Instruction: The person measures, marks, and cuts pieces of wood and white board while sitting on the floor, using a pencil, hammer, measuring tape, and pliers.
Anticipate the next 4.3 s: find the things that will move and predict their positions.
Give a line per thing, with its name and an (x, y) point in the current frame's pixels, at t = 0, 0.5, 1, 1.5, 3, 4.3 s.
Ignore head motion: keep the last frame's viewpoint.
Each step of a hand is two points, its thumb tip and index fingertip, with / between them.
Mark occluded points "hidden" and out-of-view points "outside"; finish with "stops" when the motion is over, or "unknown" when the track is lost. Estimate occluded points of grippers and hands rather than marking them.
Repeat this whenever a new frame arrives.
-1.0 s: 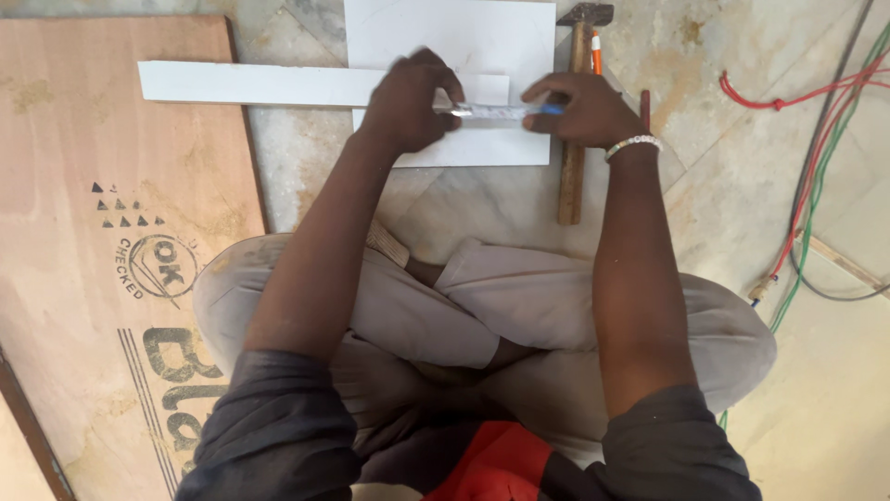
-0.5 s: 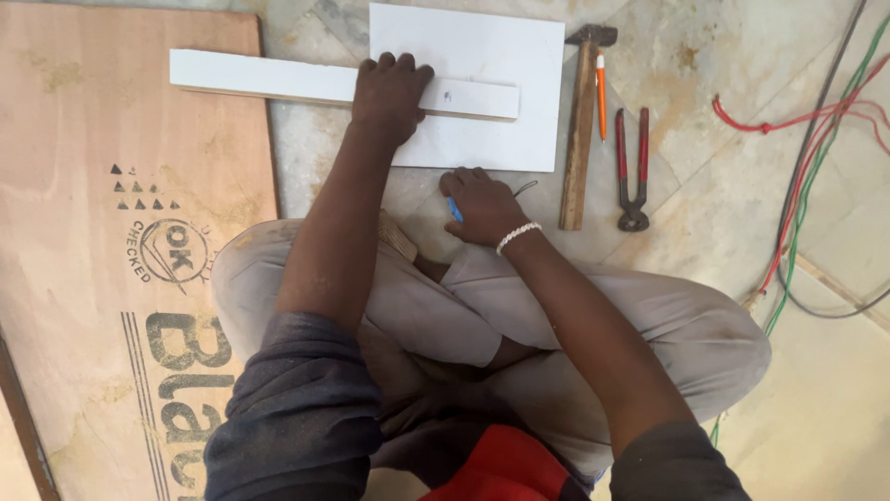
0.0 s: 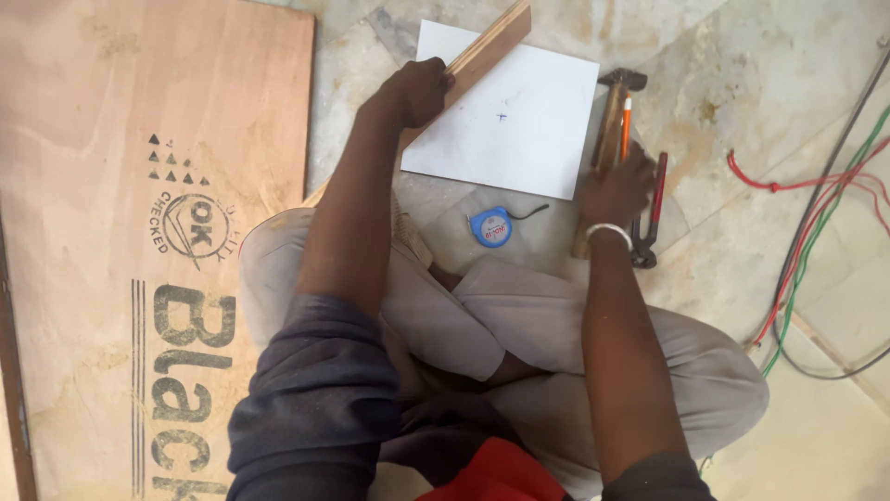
long wood strip with one white face: (414, 111) (272, 102) (231, 125) (227, 126) (234, 136) (260, 143)
wooden-handled hammer: (605, 153) (618, 133) (373, 90) (332, 98) (341, 81) (598, 173)
left hand: (451, 77)/(439, 78) (306, 54)/(301, 61) (308, 91)/(277, 53) (313, 92)/(278, 54) (317, 106)/(287, 70) (450, 184)/(466, 113)
right hand: (591, 170)/(637, 147) (612, 158)/(626, 147) (405, 141)/(425, 90) (375, 150)/(379, 95) (392, 147)/(384, 90) (577, 187)/(587, 169)

